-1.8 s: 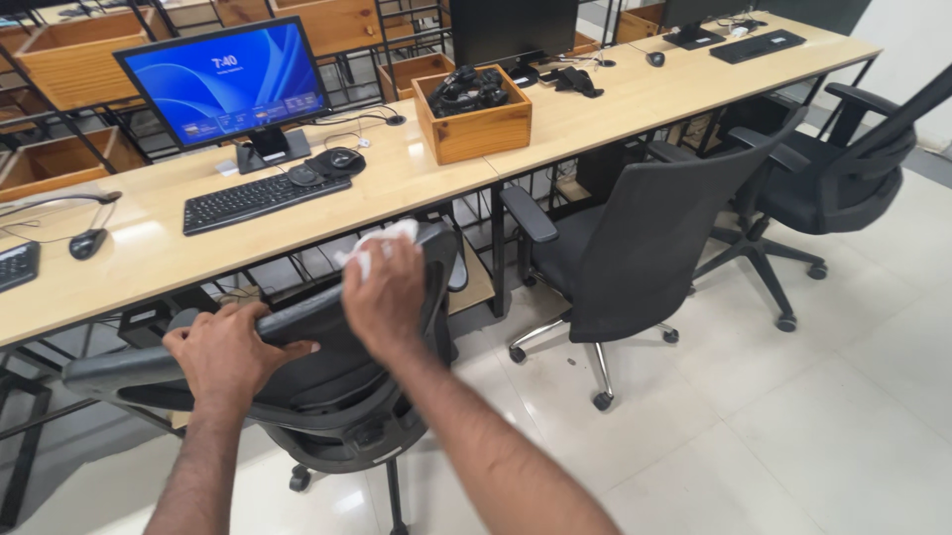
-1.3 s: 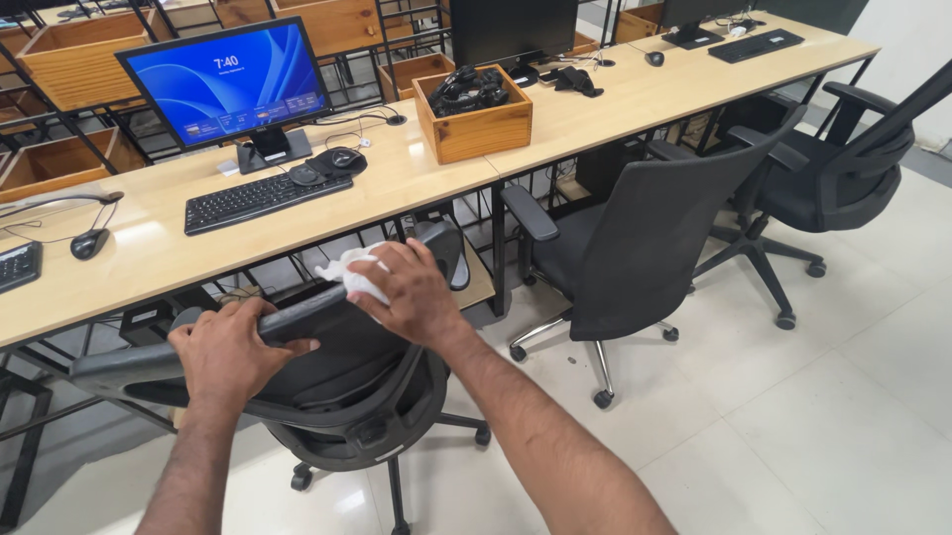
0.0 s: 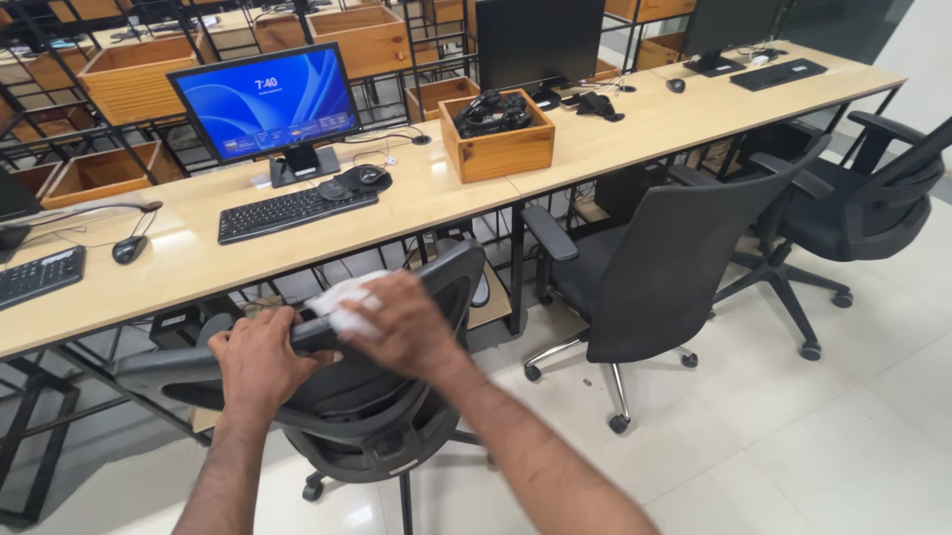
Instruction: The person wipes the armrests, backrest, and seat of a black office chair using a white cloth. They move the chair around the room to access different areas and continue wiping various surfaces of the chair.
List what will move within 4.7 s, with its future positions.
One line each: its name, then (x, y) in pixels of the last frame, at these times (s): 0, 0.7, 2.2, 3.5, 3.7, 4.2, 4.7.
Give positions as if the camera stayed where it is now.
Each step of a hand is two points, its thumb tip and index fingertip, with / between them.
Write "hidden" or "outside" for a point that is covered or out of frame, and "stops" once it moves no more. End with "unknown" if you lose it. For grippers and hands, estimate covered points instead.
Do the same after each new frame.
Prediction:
white cloth: (348, 303) (329, 315) (328, 313) (319, 322) (383, 289) (411, 255) (460, 270)
black mesh-back office chair: (350, 386) (353, 393) (346, 391) (351, 384) (345, 380) (357, 375) (380, 324)
left hand: (332, 360)/(292, 321) (307, 372)/(253, 334) (293, 356)/(251, 351) (208, 341)/(175, 328) (199, 345)/(201, 329) (398, 281)/(382, 302) (509, 275)/(498, 263)
right hand: (344, 335)/(344, 301) (324, 347)/(320, 314) (332, 352)/(329, 318) (309, 347)/(322, 319) (379, 314)/(386, 285) (432, 306)/(419, 276) (493, 307)/(496, 283)

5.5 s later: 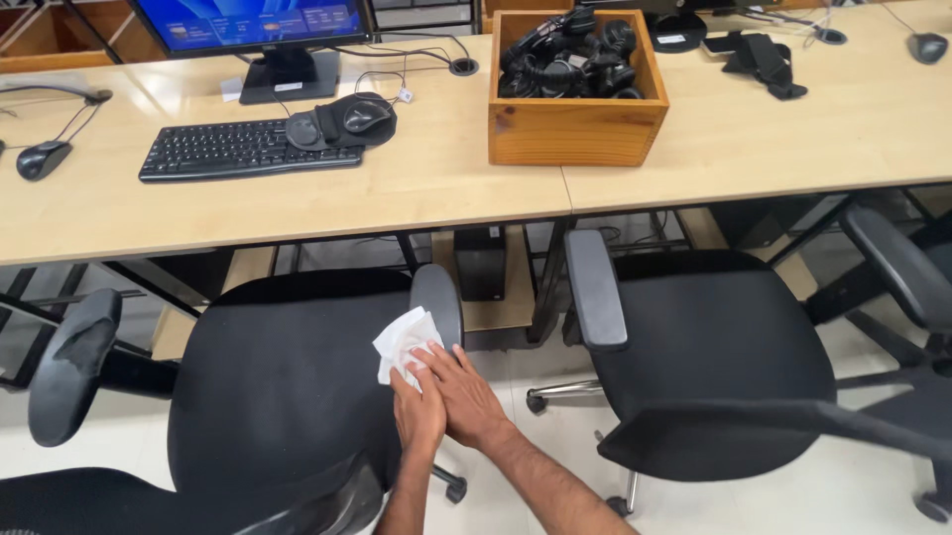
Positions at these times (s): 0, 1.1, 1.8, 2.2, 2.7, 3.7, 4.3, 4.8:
white cloth: (406, 345) (405, 298) (388, 316) (397, 331) (381, 328) (388, 314) (404, 309) (406, 281)
black mesh-back office chair: (275, 416) (293, 363) (293, 374) (291, 378) (286, 383) (287, 388) stops
left hand: (422, 362)/(398, 366) (381, 364)/(398, 390) (388, 359)/(393, 374) (382, 360)/(388, 376) (386, 362)/(390, 374) (385, 363)/(394, 381) (388, 360)/(394, 373) (390, 358)/(397, 373)
right hand: (427, 404)/(412, 366) (411, 344)/(410, 309) (399, 364)/(393, 331) (418, 382)/(404, 348) (397, 370)/(386, 345) (404, 354)/(396, 323) (407, 356)/(406, 321) (406, 325)/(407, 294)

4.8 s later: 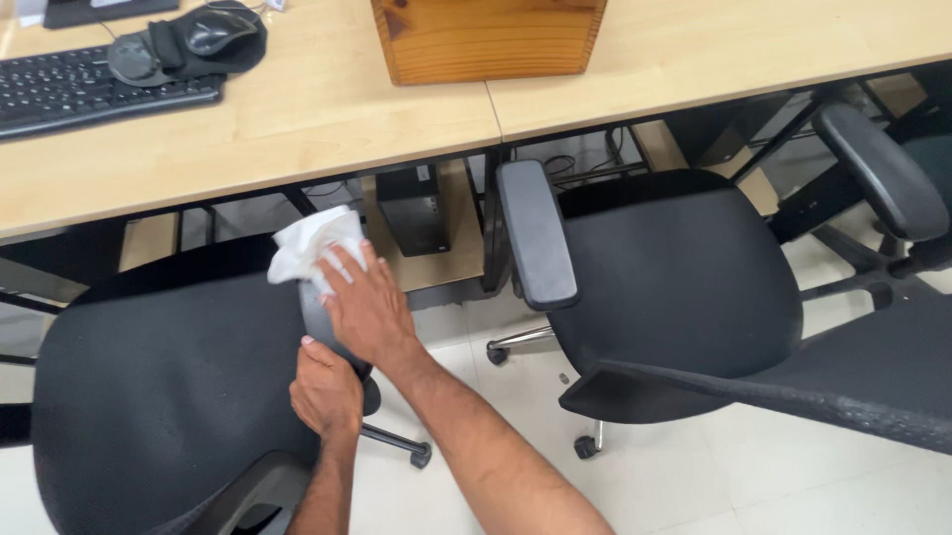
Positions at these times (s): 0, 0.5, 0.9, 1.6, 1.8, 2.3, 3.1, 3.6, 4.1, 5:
white cloth: (317, 245) (313, 229) (317, 241) (311, 291) (256, 248) outside outside outside outside (88, 291)
black mesh-back office chair: (178, 401) (175, 401) (172, 405) (120, 482) stops
left hand: (313, 338)/(328, 352) (312, 338)/(327, 354) (315, 340)/(328, 356) (322, 338)/(294, 334) (262, 286)/(231, 298) outside outside outside outside outside/(13, 292)
right hand: (325, 297)/(321, 260) (320, 272)/(315, 237) (331, 293)/(320, 258) (331, 345)/(318, 324) (267, 312)/(259, 283) outside outside outside outside outside

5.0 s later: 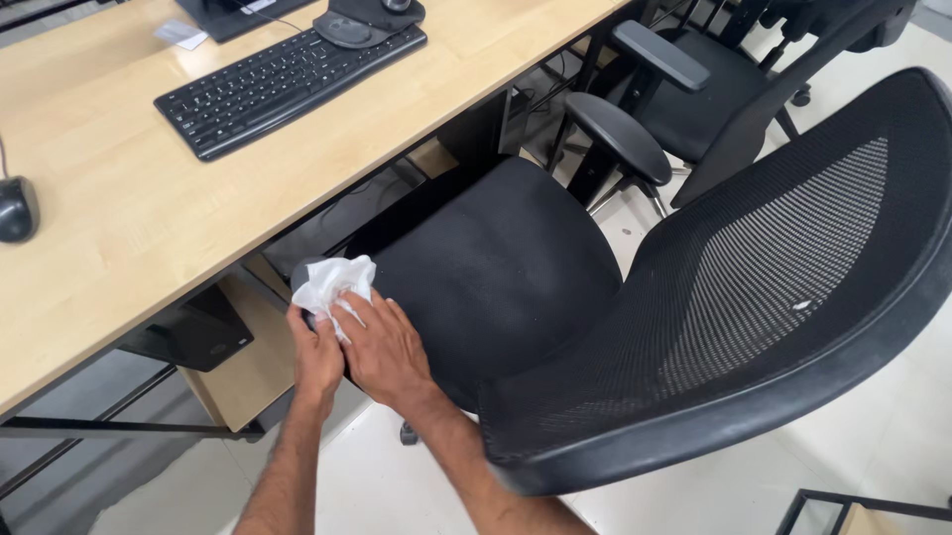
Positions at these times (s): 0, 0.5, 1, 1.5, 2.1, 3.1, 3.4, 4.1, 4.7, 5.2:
white cloth: (336, 287) (346, 299) (344, 284) (244, 266) (301, 318) (385, 483) stops
left hand: (317, 315)/(301, 299) (331, 308)/(297, 298) (352, 302)/(335, 285) (244, 274)/(221, 251) (353, 314)/(332, 305) (305, 358)/(267, 342) (223, 435)/(169, 413) outside outside outside
right hand: (345, 340)/(336, 305) (374, 349)/(358, 329) (355, 329)/(362, 284) (271, 306)/(302, 265) (351, 347)/(365, 292) (305, 394)/(304, 331) (234, 484)/(217, 391) outside outside outside

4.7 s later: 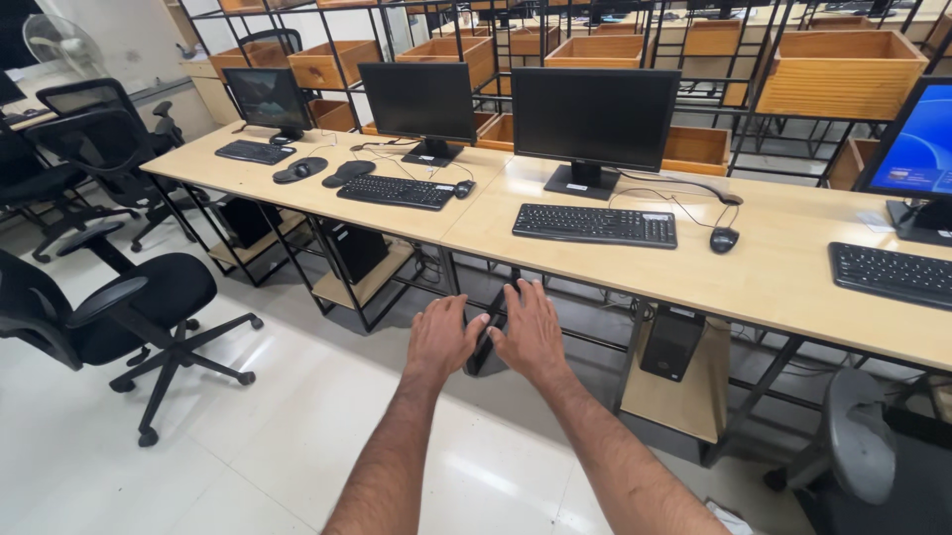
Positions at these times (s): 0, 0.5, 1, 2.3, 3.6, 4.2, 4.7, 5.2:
black mesh-back office chair: (112, 309) (112, 309) (112, 309) (112, 309) (112, 309) (112, 309) (112, 309) (132, 323)
left hand: (484, 316)/(461, 295) (531, 318)/(509, 299) (804, 340)/(759, 342) (347, 323)/(321, 305) (170, 285)/(162, 265) (117, 273)/(115, 253) (59, 263)/(63, 247) (25, 284)/(38, 281)
right hand: (492, 332)/(511, 285) (538, 327)/(555, 283) (803, 350)/(819, 342) (382, 330)/(398, 293) (229, 270)/(248, 244) (156, 271)/(172, 249) (75, 264)/(98, 245) outside/(37, 257)

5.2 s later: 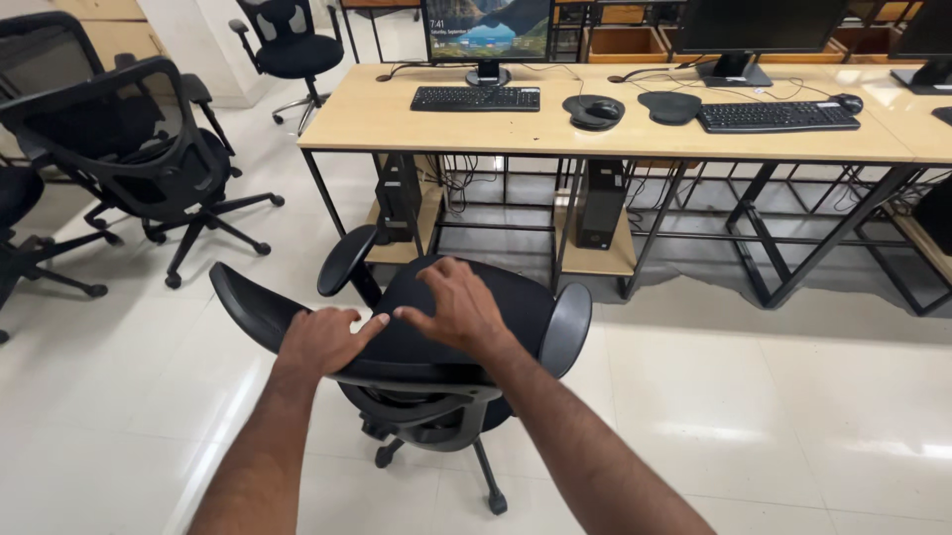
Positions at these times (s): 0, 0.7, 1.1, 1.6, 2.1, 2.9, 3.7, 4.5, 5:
black mesh-back office chair: (424, 349) (456, 355) (454, 363) (495, 377) (592, 389) (673, 367) (802, 345) (874, 345) (921, 342)
left hand: (385, 325)/(353, 321) (344, 377)/(327, 329) (355, 374)/(341, 350) (456, 408)/(437, 378) (604, 425)/(582, 400) (703, 392)/(682, 364) (864, 363)/(845, 342) outside/(948, 353) outside
right hand: (399, 314)/(423, 276) (437, 393)/(438, 375) (462, 408)/(465, 382) (579, 438)/(570, 394) (714, 444)/(713, 404) (809, 428)/(821, 395) outside outside outside

